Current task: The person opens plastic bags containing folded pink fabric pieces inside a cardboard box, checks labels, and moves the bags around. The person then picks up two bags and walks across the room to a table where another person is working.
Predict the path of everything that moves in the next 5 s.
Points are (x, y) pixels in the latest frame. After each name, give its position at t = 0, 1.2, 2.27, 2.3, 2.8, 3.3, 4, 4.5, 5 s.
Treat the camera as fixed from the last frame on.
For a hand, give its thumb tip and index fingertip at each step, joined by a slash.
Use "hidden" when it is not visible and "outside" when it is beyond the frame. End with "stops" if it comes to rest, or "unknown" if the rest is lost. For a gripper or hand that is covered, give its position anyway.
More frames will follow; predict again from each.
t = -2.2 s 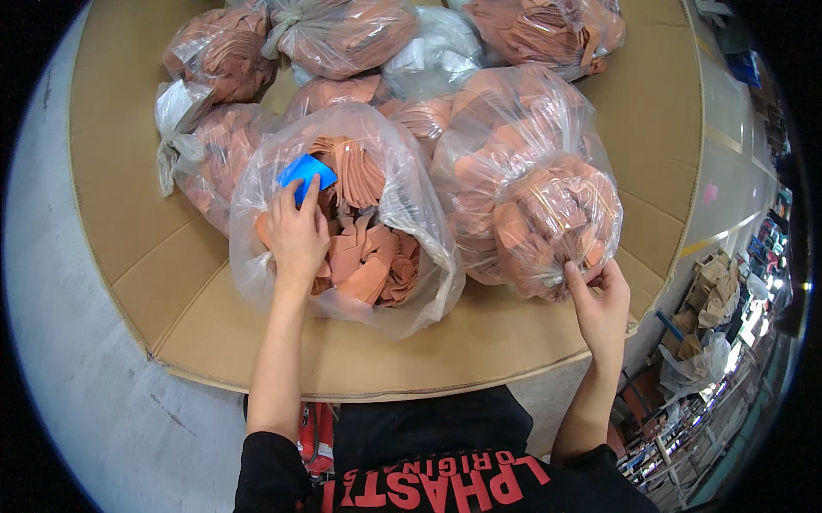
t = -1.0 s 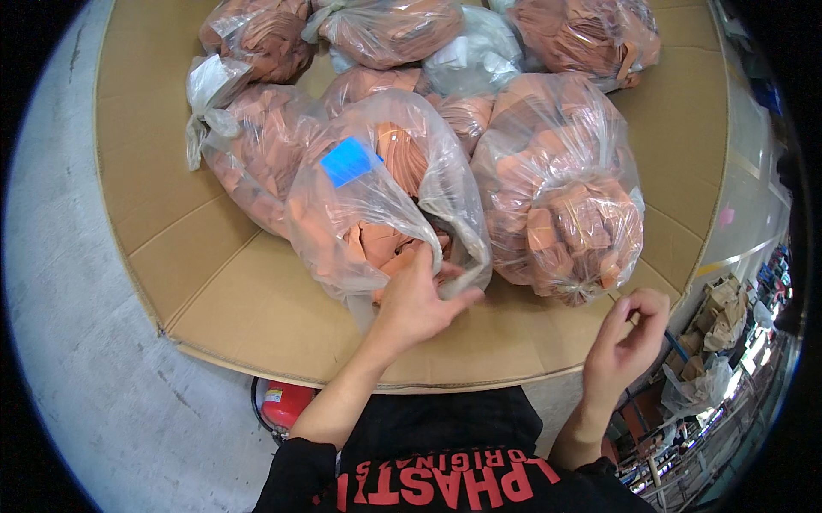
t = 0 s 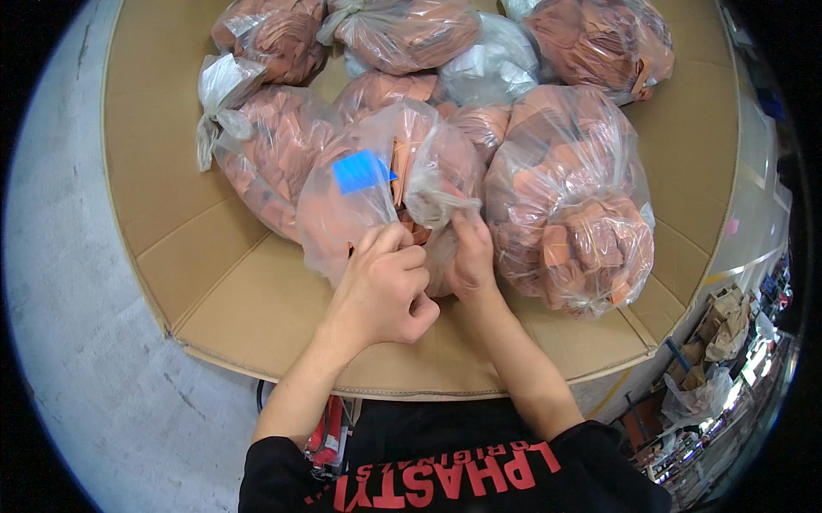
clear bag of pink pieces with blue label: (389, 195) (392, 187) (389, 197) (387, 197) (405, 205) (395, 198) (395, 197) (392, 201) (387, 200)
left hand: (419, 299)/(408, 292) (411, 277)/(409, 235) (378, 227)/(378, 221) (368, 219)/(373, 220) (326, 161)/(337, 171) (359, 262)/(364, 245) (372, 291)/(353, 232) (379, 251)/(377, 214) (384, 240)/(389, 226)
right hand: (448, 213)/(437, 184) (399, 245)/(389, 245) (397, 242)/(405, 234) (390, 243)/(397, 234) (426, 288)/(439, 294) (393, 268)/(380, 251) (364, 253)/(356, 236) (372, 229)/(380, 239) (400, 224)/(387, 229)

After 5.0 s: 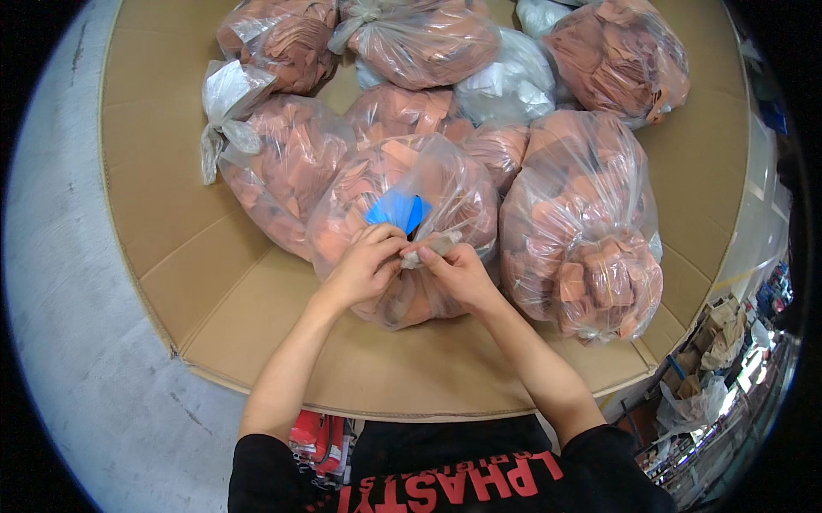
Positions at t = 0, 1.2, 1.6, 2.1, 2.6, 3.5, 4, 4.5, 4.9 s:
clear bag of pink pieces with blue label: (403, 224) (404, 222) (403, 224) (404, 224) (317, 241) (272, 200) (262, 205) stops
small clear bag of banded pink bundles: (608, 285) (608, 285) (608, 285) (608, 285) (608, 285) (608, 285) (602, 282) (642, 307) (650, 342)
pair of banded pink fabric bundles: hidden hidden hidden hidden hidden hidden hidden (592, 254) (613, 252)
left hand: (401, 266)/(406, 252) (389, 246)/(386, 234) (394, 280)/(395, 243) (400, 268)/(395, 253) (271, 350)/(249, 329) (290, 276)/(244, 250) (541, 271)/(539, 258) (582, 285)/(550, 247) (605, 278)/(620, 231)
right hand: (419, 252)/(405, 256) (420, 268)/(418, 228) (420, 260)/(423, 235) (422, 263)/(422, 256) (252, 353)/(241, 336) (532, 293)/(550, 274) (601, 307)/(640, 281) (656, 320)/(649, 294) (641, 335)/(632, 311)

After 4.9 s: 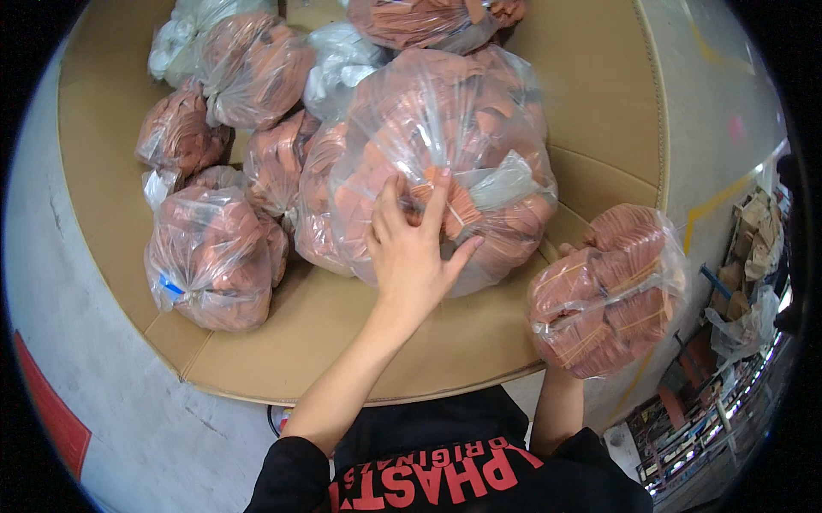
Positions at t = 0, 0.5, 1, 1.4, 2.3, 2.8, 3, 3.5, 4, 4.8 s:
small clear bag of banded pink bundles: (606, 292) (509, 305) (362, 394) (324, 402) (276, 433) (280, 423) (279, 421) (277, 419) (273, 419) (258, 416)
pair of banded pink fabric bundles: (444, 205) (375, 220) (379, 345) (318, 349) (281, 369) (266, 377) stops
large knotted clear bag of pink pieces: (443, 160) (443, 160) (443, 160) (439, 177) (218, 228) (240, 153) (237, 161) (237, 161) (238, 162) (266, 127)
large clear bag of pink pieces: hidden (517, 91) (517, 91) (517, 91) (517, 91) (517, 91) (517, 91) (437, 144) (399, 142) (399, 142)
left hand: (458, 236)/(432, 178) (333, 194)/(376, 175) (361, 316)/(387, 339) (296, 342)/(319, 353) (256, 382)/(277, 382) (248, 375)/(267, 376) (248, 373)/(266, 372) (243, 385)/(260, 379) (253, 393)/(270, 380) (253, 401)/(273, 381)
right hand: (586, 286)/(573, 256) (520, 310)/(512, 254) (474, 268)/(487, 229) (439, 256)/(459, 217) (205, 362)/(208, 349) (297, 208)/(287, 175) (364, 191)/(356, 164) (403, 190)/(403, 162) (296, 170)/(309, 180) (334, 83)/(359, 70)

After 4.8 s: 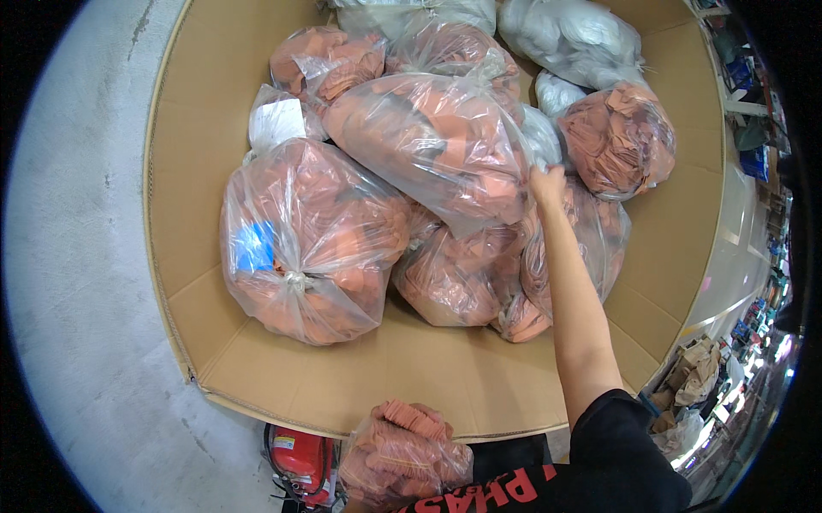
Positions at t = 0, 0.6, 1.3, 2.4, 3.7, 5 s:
small clear bag of banded pink bundles: (403, 464) (415, 464) (413, 471) (405, 476) (408, 474) (483, 389)
pair of banded pink fabric bundles: (410, 419) (417, 421) (404, 428) (387, 433) (399, 428) (469, 357)
large knotted clear bag of pink pieces: (434, 147) (426, 170) stops
large clear bag of pink pieces: (588, 244) (588, 244) (576, 257) (567, 255) (510, 302) (437, 304)
clear bag of darker pink strips: (616, 139) (616, 139) (616, 139) (616, 139) (616, 139) (594, 158)
left hand: (401, 447)/(424, 423) (424, 458)/(436, 427) (386, 431)/(420, 424) (368, 436)/(399, 431) (378, 437)/(408, 425) (440, 348)/(463, 335)
right hand: (527, 162)/(539, 163) (438, 163)/(445, 158) (539, 270)/(560, 233) (560, 248)/(594, 243) (499, 373)/(497, 374) (589, 199)/(591, 194)

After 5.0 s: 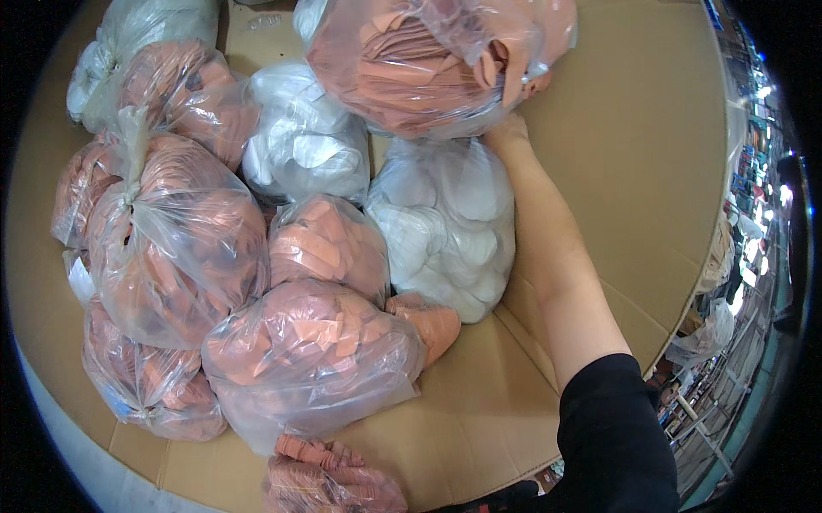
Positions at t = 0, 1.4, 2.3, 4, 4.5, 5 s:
small clear bag of banded pink bundles: (334, 487) (294, 498) (293, 495) outside outside hidden
pair of banded pink fabric bundles: (308, 453) (273, 456) (273, 455) outside outside hidden
small clear bag of pink pieces with white label: (425, 328) (425, 322) (484, 271) outside outside hidden
clear bag of darker pink strips: (437, 62) (389, 104) (389, 104) (389, 104) (389, 104) hidden
left hand: (271, 451)/(287, 435) (253, 467)/(268, 457) (256, 464)/(272, 460) outside outside unknown
right hand: (481, 119)/(484, 109) (414, 341)/(414, 358) (501, 308)/(519, 280) outside unknown

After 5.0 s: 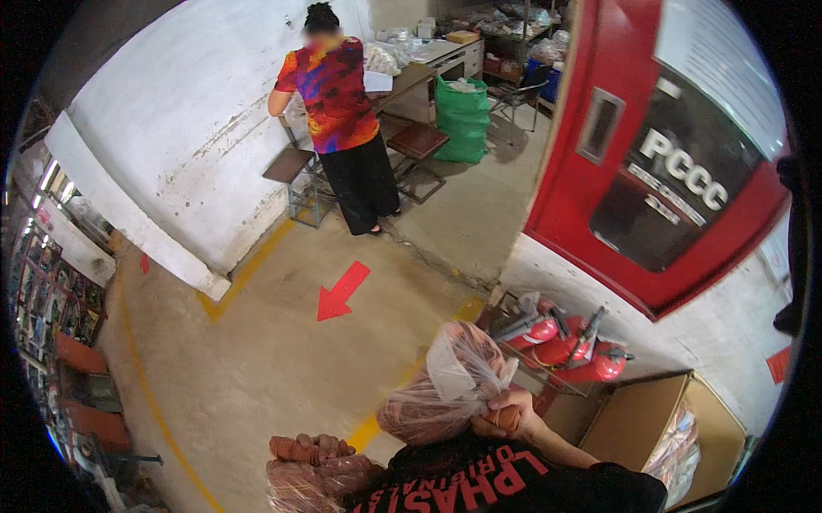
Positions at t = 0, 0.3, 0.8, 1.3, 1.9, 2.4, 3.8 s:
small clear bag of banded pink bundles: (319, 485) (281, 417) (281, 233) (357, 131) (416, 96) (439, 75) (495, 62)
pair of banded pink fabric bundles: (297, 450) (261, 382) (283, 208) (365, 118) (424, 89) (442, 69) (489, 58)
small clear bag of pink pieces with white label: (446, 385) (419, 285) (430, 186) (466, 147) (511, 140) (515, 90) (536, 70)
left hand: (280, 437)/(292, 430) (242, 376)/(254, 366) (274, 213)/(287, 207) (359, 119)/(371, 118) (418, 90)/(428, 90) (440, 71)/(446, 69) (487, 59)/(491, 57)
right hand: (499, 400)/(477, 408) (450, 310)/(436, 318) (464, 219)/(441, 202) (485, 172)/(476, 162) (544, 151)/(542, 153) (534, 98)/(528, 94) (558, 73)/(548, 73)

